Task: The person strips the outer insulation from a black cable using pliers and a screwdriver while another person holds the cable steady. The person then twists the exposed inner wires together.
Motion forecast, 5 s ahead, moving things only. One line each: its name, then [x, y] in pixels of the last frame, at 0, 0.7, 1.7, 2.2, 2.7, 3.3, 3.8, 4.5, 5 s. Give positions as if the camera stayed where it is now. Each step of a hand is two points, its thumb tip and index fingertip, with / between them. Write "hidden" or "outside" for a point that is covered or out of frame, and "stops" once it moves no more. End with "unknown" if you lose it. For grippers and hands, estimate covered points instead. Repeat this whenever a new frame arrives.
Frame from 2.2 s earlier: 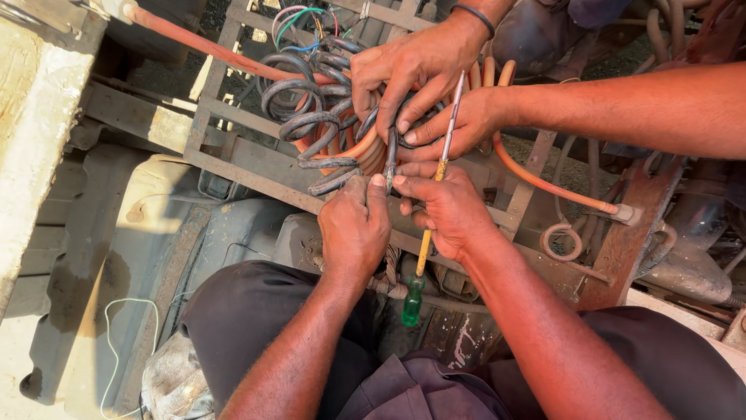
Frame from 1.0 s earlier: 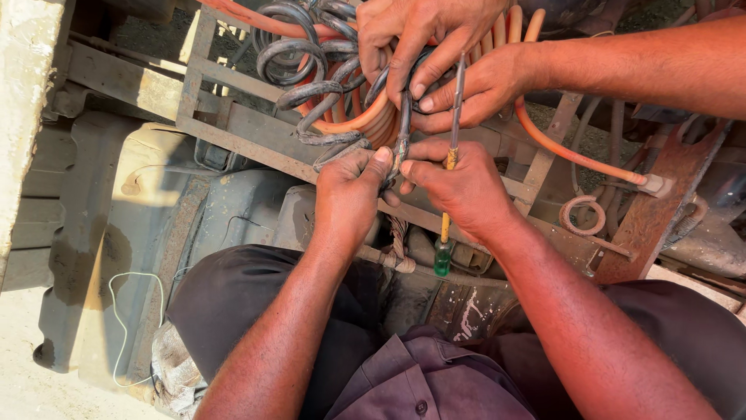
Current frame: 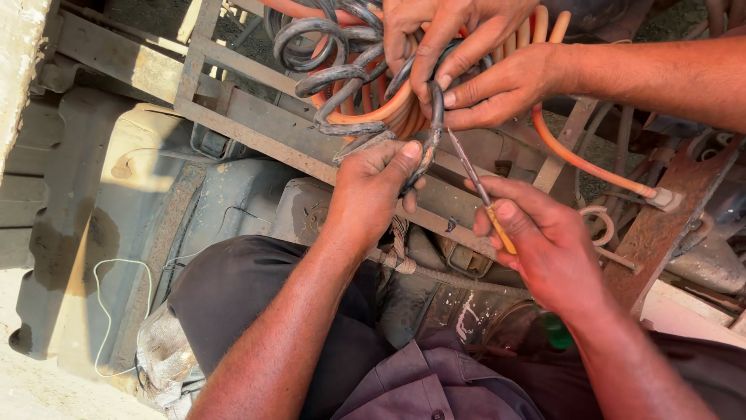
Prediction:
green-handled screwdriver with yellow shaft: [504, 237] [596, 275] [603, 276] [600, 276] [599, 274] [600, 275] [608, 306] [615, 291] [615, 275]
black coiled cable: [347, 72] [355, 76] [360, 86] [362, 86] [364, 85] [367, 93] [372, 95] [375, 95] [370, 91]
left hand: [415, 144]/[427, 165] [446, 179]/[438, 146] [450, 187]/[440, 143] [453, 185]/[439, 139] [461, 184]/[443, 143] [461, 183]/[442, 144] [459, 189]/[457, 148] stops
right hand: [497, 205]/[475, 185] [509, 220]/[505, 189] [522, 224]/[516, 196] [520, 221]/[513, 195] [522, 222]/[520, 193] [528, 226]/[523, 201] [520, 267]/[508, 237] [519, 223]/[513, 201] [532, 221]/[528, 196]

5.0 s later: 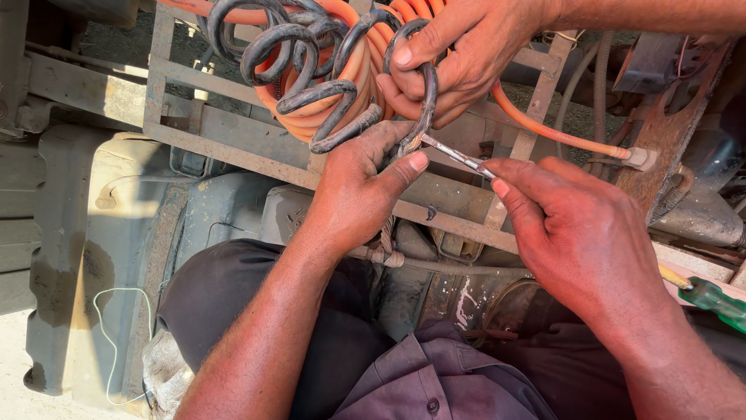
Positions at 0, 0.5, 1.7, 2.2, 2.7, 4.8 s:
green-handled screwdriver with yellow shaft: [589, 231] [598, 233] [546, 220] [574, 221] [511, 206] hidden
black coiled cable: [321, 79] [330, 74] [312, 65] [309, 62] [259, 48] [355, 145]
left hand: [425, 161]/[423, 131] [428, 164]/[424, 136] [423, 158]/[413, 129] [390, 140]/[411, 137] [397, 117]/[391, 131] outside
right hand: [500, 188]/[495, 164] [502, 196]/[493, 168] [465, 180]/[457, 159] [485, 184]/[476, 161] [482, 158]/[462, 160] [413, 329]/[397, 272]

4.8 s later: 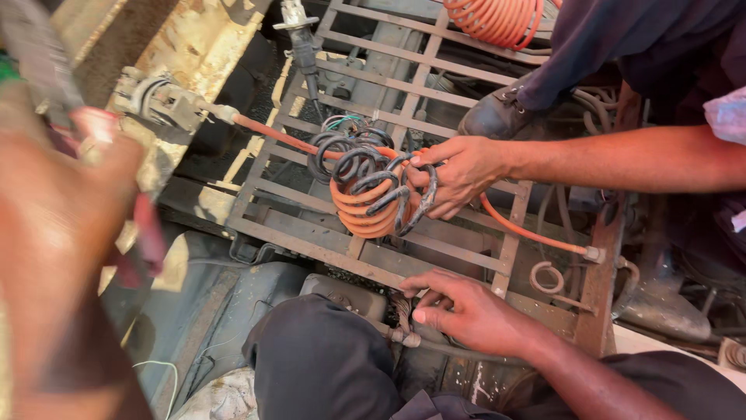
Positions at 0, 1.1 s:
red-handled pliers: [87, 134] [492, 249]
left hand: [175, 181]/[131, 132] [489, 201]/[480, 192]
right hand: [412, 319]/[399, 285] [483, 322]/[461, 283]

